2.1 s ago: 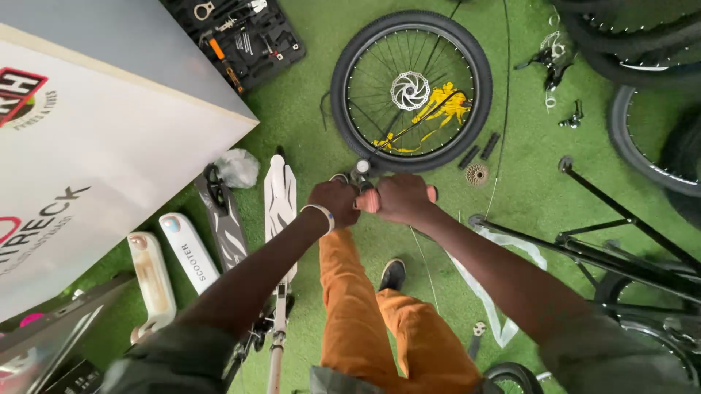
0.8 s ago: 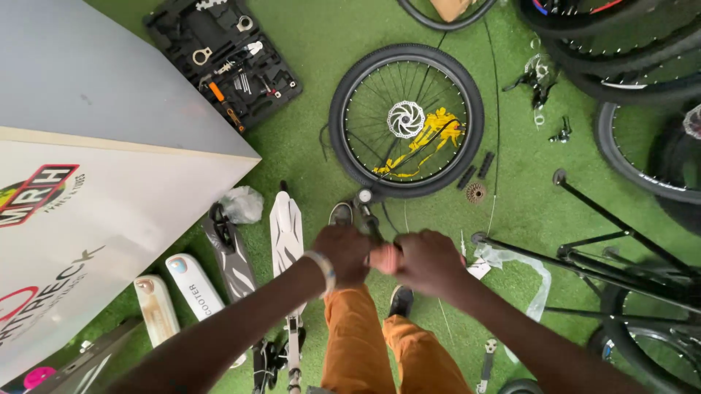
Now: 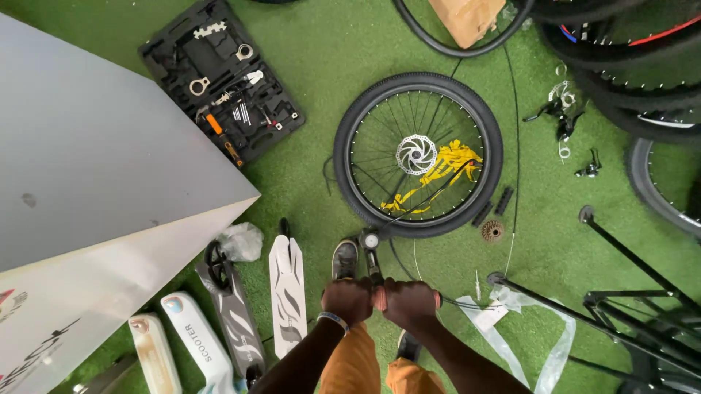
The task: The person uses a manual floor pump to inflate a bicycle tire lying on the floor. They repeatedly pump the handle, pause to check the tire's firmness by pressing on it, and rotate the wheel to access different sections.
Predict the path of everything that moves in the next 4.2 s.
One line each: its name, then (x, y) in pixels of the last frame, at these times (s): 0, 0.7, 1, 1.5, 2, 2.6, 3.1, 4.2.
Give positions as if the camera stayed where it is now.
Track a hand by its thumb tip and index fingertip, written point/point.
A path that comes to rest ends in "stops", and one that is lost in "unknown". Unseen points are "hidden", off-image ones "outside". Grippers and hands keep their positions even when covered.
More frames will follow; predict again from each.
bicycle wheel with black tire and disc rotor: (417, 154) (417, 154) (417, 154) (417, 154) (417, 154) (421, 155) (437, 147) (397, 189)
black floor pump with pink handle: (373, 268) (370, 300) (372, 276) (368, 255) (363, 276) (350, 285) stops
left hand: (365, 298)/(362, 293) (356, 388)/(349, 376) (375, 311)/(360, 301) (365, 267)/(356, 264) (374, 315)/(361, 300) (476, 214)/(465, 209) (522, 188)/(486, 164) (348, 222)/(339, 223)
right hand: (389, 300)/(391, 296) (389, 385)/(402, 374) (397, 309)/(398, 309) (388, 263)/(389, 266) (386, 299)/(393, 276) (472, 198)/(473, 206) (469, 202)/(474, 198) (433, 267)/(429, 274)

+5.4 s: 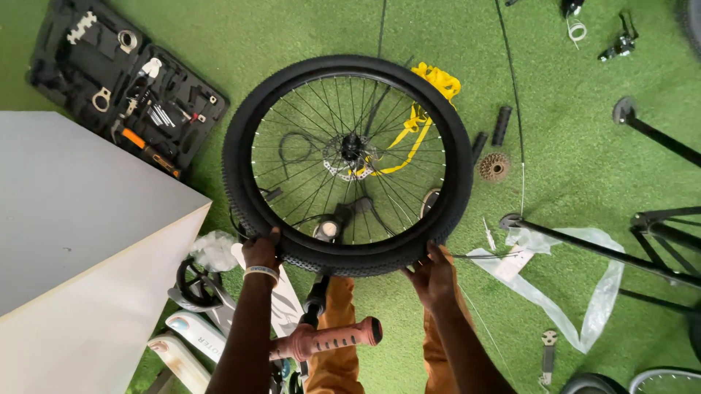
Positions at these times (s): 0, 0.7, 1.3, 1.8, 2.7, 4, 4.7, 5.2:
bicycle wheel with black tire and disc rotor: (348, 164) (355, 159) (354, 113) (455, 69) (399, 90) stops
black floor pump with pink handle: (318, 290) (318, 290) (318, 290) (333, 265) (339, 279) (333, 288) (345, 260) (325, 337)
left hand: (281, 229)/(271, 231) (293, 228)/(284, 235) (359, 108)/(325, 113) (365, 286)/(345, 261) (315, 348)/(313, 332) outside (301, 324)/(296, 323) outside
right hand: (430, 240)/(424, 241) (443, 241)/(439, 237) (436, 206)/(455, 197) (481, 160)/(497, 147) (337, 333)/(336, 288) outside (316, 317)/(329, 318) outside

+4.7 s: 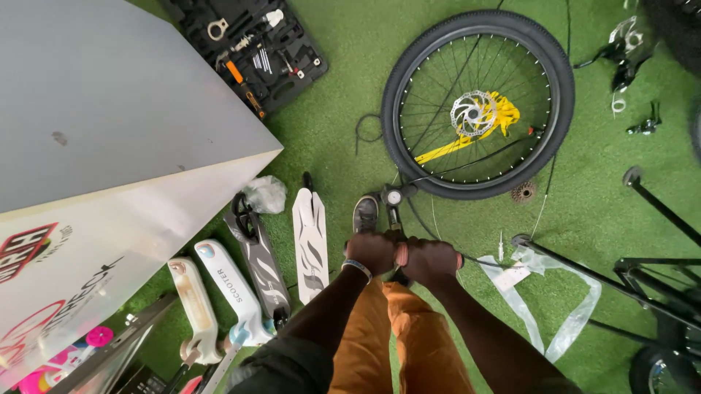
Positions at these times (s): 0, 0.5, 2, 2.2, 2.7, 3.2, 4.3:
black floor pump with pink handle: (396, 228) (408, 282) (400, 267) (397, 238) (392, 224) (393, 228) (376, 226)
left hand: (390, 252)/(383, 251) (389, 369)/(403, 360) (375, 350)/(385, 334) (387, 277)/(383, 278) (385, 250)/(384, 244) (391, 257)/(383, 251) (530, 173)/(521, 163)
right hand: (405, 248)/(413, 252) (436, 384)/(444, 361) (420, 351)/(426, 339) (413, 280)/(419, 277) (406, 248)/(409, 249) (411, 259)/(415, 255) (526, 154)/(532, 158)

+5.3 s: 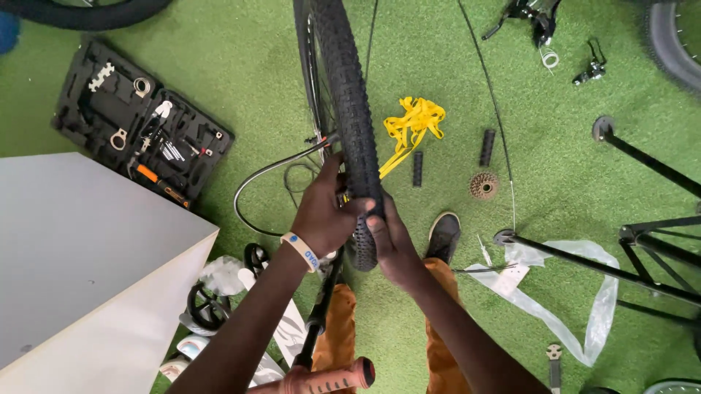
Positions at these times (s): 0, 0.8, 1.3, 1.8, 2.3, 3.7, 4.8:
bicycle wheel with black tire and disc rotor: (342, 120) (423, 128) (394, 140) stops
black floor pump with pink handle: (321, 306) (321, 306) (317, 317) (319, 328) (322, 313) (289, 378) (322, 287)
left hand: (372, 198)/(351, 149) (381, 318)/(371, 284) (297, 377)/(296, 364) outside outside outside (298, 361)/(292, 356)
right hand: (368, 218)/(361, 190) (522, 191)/(508, 192) (459, 230)/(452, 223) outside outside outside (320, 354)/(328, 344)

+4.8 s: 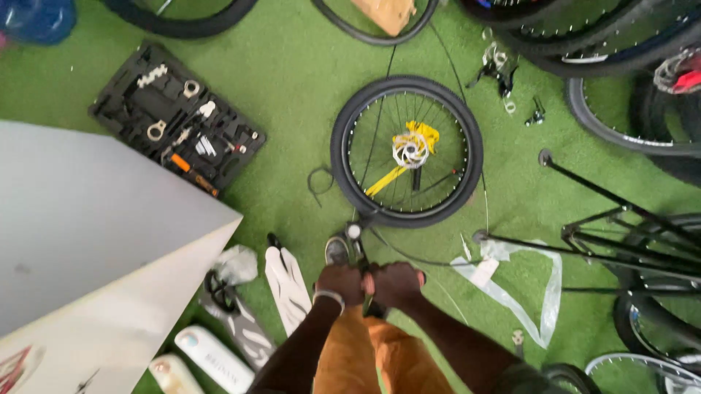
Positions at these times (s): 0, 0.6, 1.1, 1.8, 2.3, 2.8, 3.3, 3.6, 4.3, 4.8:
bicycle wheel with black tire and disc rotor: (407, 151) (407, 151) (407, 151) (407, 151) (407, 151) (407, 151) (407, 151) (407, 151) (408, 152) (418, 140)
black floor pump with pink handle: (361, 258) (360, 286) (357, 264) (361, 296) (361, 268) (358, 260) (364, 267) (363, 260) stops
left hand: (360, 300)/(352, 299) (357, 320)/(352, 322) (358, 297)/(353, 294) (359, 358)/(358, 333) (366, 309)/(357, 308) (358, 296)/(349, 297) (365, 318)/(357, 298) (419, 216)/(406, 209) (464, 180)/(448, 175) (422, 158)/(425, 157)
right hand: (374, 296)/(379, 290) (379, 316)/(383, 307) (369, 295)/(373, 286) (390, 351)/(385, 326) (380, 305)/(384, 300) (371, 285)/(375, 286) (376, 311)/(381, 287) (449, 205)/(451, 203) (465, 187)/(468, 190) (472, 160)/(464, 150)

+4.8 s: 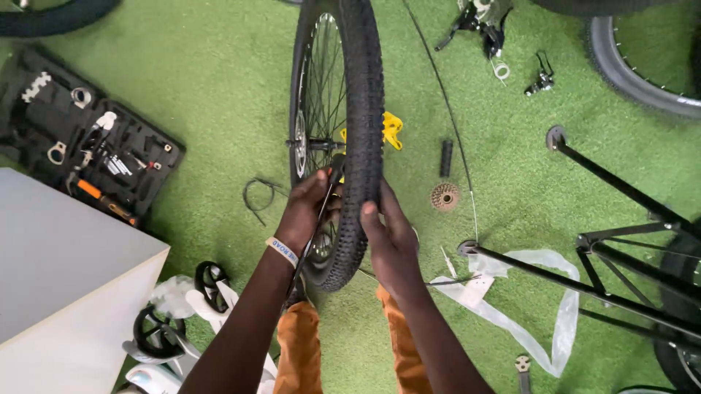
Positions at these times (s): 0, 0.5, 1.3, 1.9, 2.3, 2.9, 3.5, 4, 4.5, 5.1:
bicycle wheel with black tire and disc rotor: (336, 140) (283, 138) (270, 149) (304, 137) (265, 138) (263, 137) (253, 142) (231, 151) (199, 164) (213, 160)
black floor pump with pink handle: (296, 291) (296, 291) (296, 291) (296, 291) (296, 291) (296, 291) (296, 291) (309, 318) (334, 315) (262, 281)
left hand: (326, 177)/(338, 171) (258, 194)/(254, 160) (254, 218)/(253, 192) (302, 174)/(306, 173) (275, 198)/(286, 178) (278, 194)/(285, 168) (257, 175)/(269, 193) (229, 225)/(231, 229) (281, 319)/(274, 310) (212, 281)/(212, 290)
right hand: (367, 200)/(369, 172) (266, 221)/(275, 180) (254, 246)/(268, 190) (252, 132)/(303, 127) (228, 151)/(270, 143) (250, 147)/(281, 133) (216, 155)/(244, 141) (202, 183)/(219, 156) (141, 193)/(144, 169) (189, 179)/(192, 152)

